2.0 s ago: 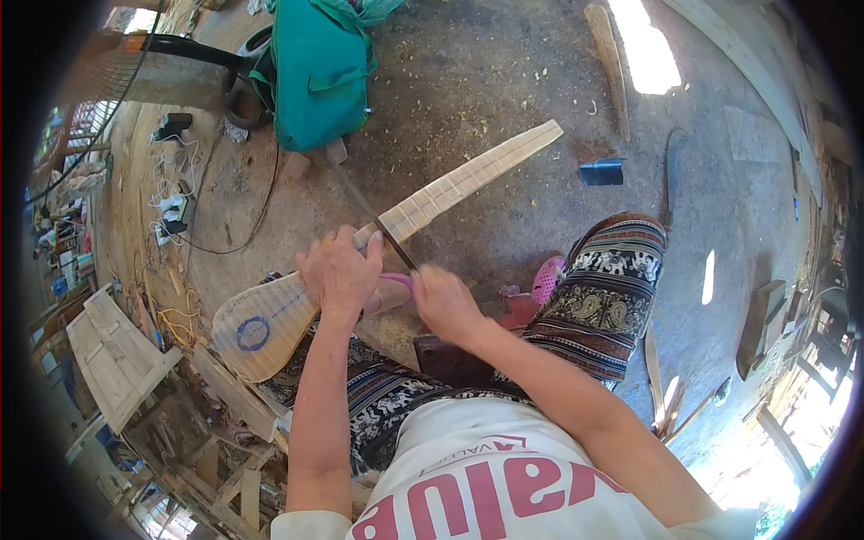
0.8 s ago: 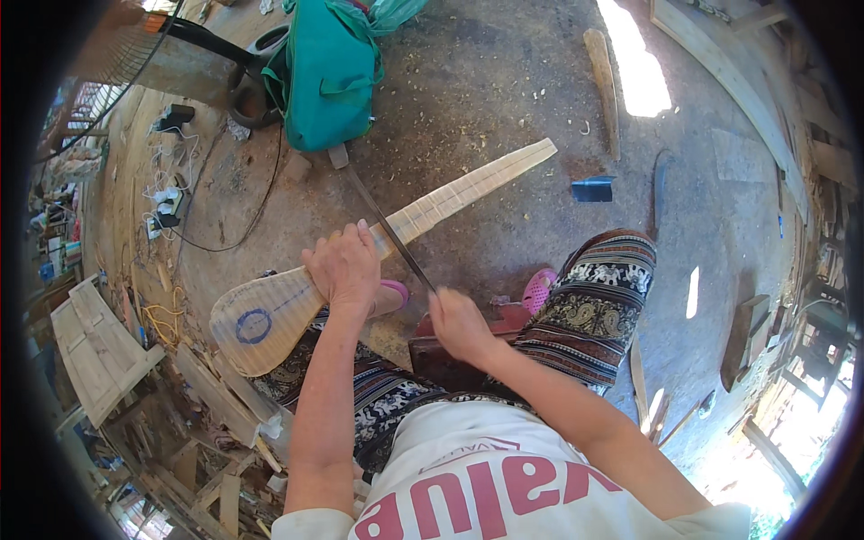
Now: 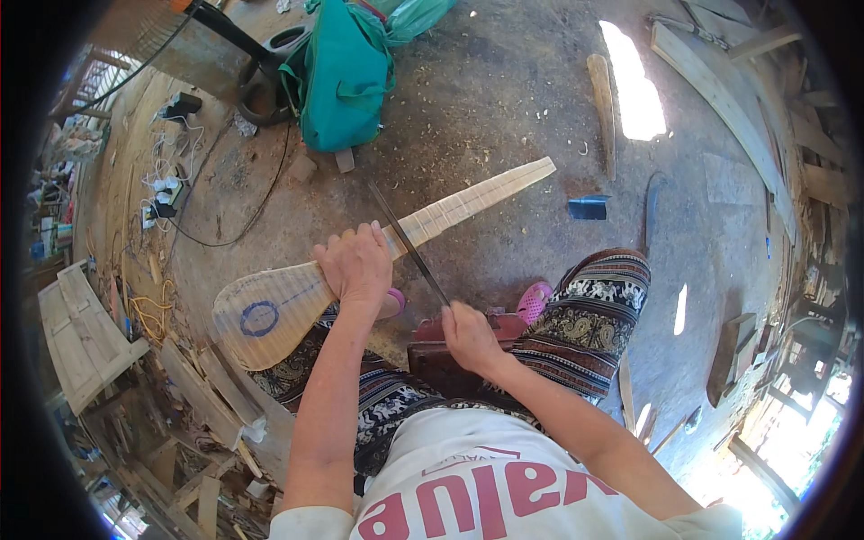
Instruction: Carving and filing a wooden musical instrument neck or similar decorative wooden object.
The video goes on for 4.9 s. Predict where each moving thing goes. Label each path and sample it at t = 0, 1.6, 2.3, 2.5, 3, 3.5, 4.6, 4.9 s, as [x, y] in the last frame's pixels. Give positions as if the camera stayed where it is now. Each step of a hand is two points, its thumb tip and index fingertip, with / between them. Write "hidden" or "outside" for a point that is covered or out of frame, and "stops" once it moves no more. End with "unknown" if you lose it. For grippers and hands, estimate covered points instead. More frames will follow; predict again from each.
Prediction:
wooden lute-shaped instrument: [387, 243] [374, 217] [389, 230] [395, 233] [389, 245] [394, 245] [408, 236] [400, 241]
long metal file: [409, 247] [379, 247] [399, 253] [387, 215] [405, 243] [415, 240] [426, 223] [399, 203]
left hand: [374, 225]/[365, 240] [367, 200]/[356, 198] [353, 219]/[343, 230] [366, 225]/[358, 239] [372, 231]/[367, 243] [384, 231]/[377, 244] [403, 219]/[398, 230] [396, 220]/[393, 233]
right hand: [439, 303]/[444, 310] [397, 298]/[399, 288] [418, 312]/[420, 312] [407, 278]/[412, 281] [434, 295]/[439, 301] [445, 295]/[452, 302] [454, 278]/[457, 287] [438, 263]/[444, 274]

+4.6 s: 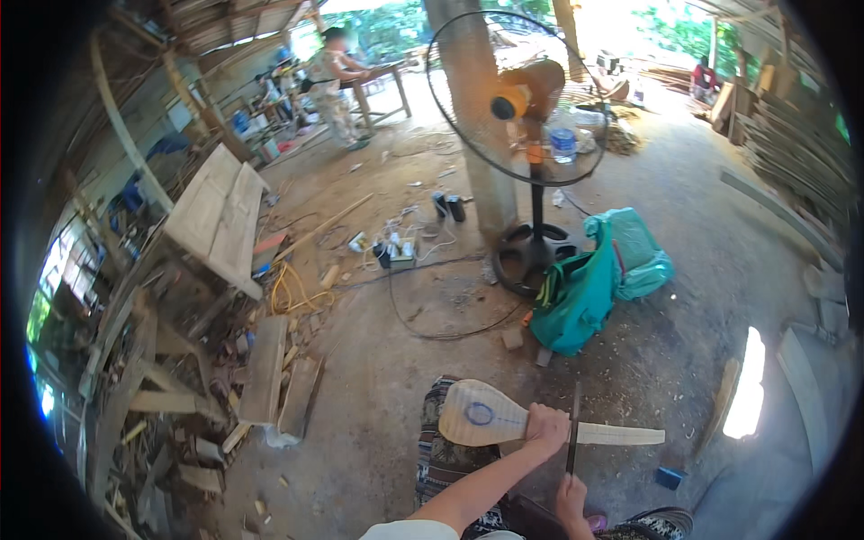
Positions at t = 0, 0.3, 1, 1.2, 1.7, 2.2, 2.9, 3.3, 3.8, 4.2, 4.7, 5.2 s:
long metal file: [574, 429] [566, 407] [584, 421] [581, 422] [585, 417] [584, 424] [577, 416] [578, 424] [585, 424] [583, 424] [583, 421] [608, 426]
left hand: [566, 418]/[556, 423] [563, 417]/[552, 423] [558, 415]/[549, 414] [558, 430]/[543, 419] [555, 419]/[542, 418] [558, 426]/[546, 420] [553, 426]/[540, 420] [557, 428]/[545, 421] [558, 426]/[547, 419] [559, 428]/[547, 422] [555, 423]/[540, 414] [547, 427]/[535, 414]
right hand: [566, 472]/[562, 479] [563, 458]/[558, 467] [576, 470]/[572, 478] [571, 471]/[568, 477] [577, 469]/[572, 476] [578, 470]/[573, 477] [574, 468]/[568, 474] [573, 473]/[568, 480] [578, 470]/[574, 477] [577, 471]/[572, 478] [575, 471]/[569, 479] [587, 473]/[581, 480]

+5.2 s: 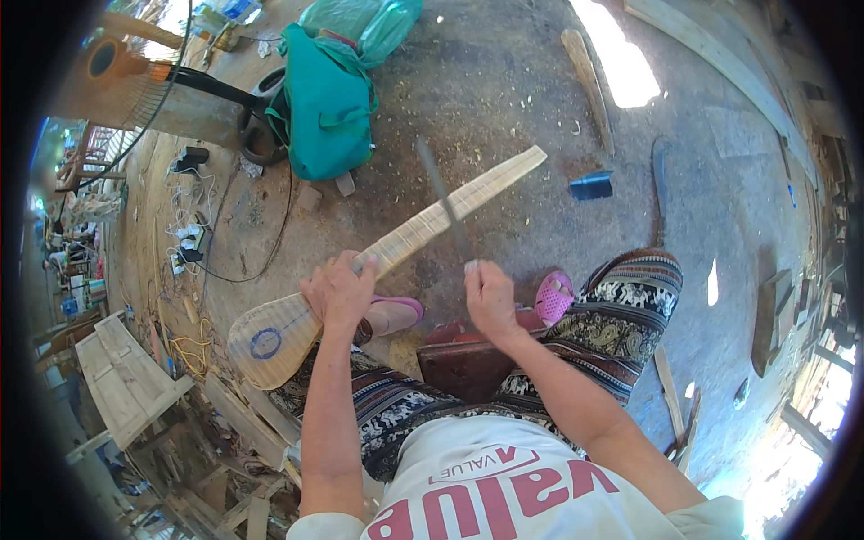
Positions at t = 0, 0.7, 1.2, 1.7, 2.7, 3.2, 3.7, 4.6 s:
long metal file: [444, 200] [398, 228] [370, 247] [362, 237] [378, 257] [361, 228] [378, 259] [367, 229]
right hand: [469, 268]/[473, 279] [436, 284]/[439, 293] [415, 301]/[421, 303] [399, 290]/[402, 287] [422, 311]/[426, 309] [405, 288]/[414, 290] [416, 305]/[424, 306] [412, 292]/[421, 297]

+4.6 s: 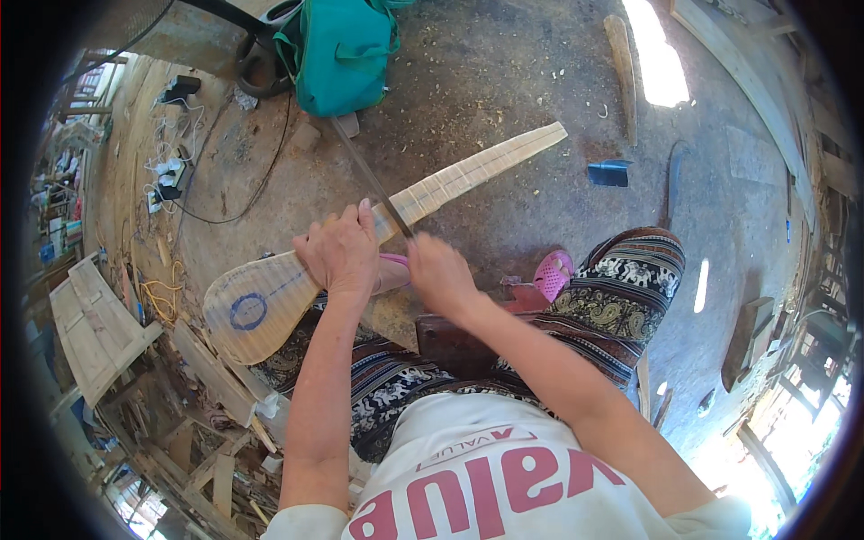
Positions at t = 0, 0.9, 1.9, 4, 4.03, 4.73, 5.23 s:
long metal file: [373, 182] [375, 189] [399, 175] [411, 210] [409, 204] [402, 233] [489, 231]
left hand: [362, 207]/[352, 223] [363, 209]/[355, 224] [389, 196]/[386, 212] [381, 204]/[379, 219] [381, 204]/[380, 218] [364, 212]/[357, 227] [371, 221]/[351, 218]
right hand: [416, 257]/[424, 264] [416, 251]/[424, 258] [437, 245]/[441, 253] [444, 263]/[448, 270] [444, 258]/[448, 266] [439, 288]/[445, 294] [528, 316]/[531, 330]

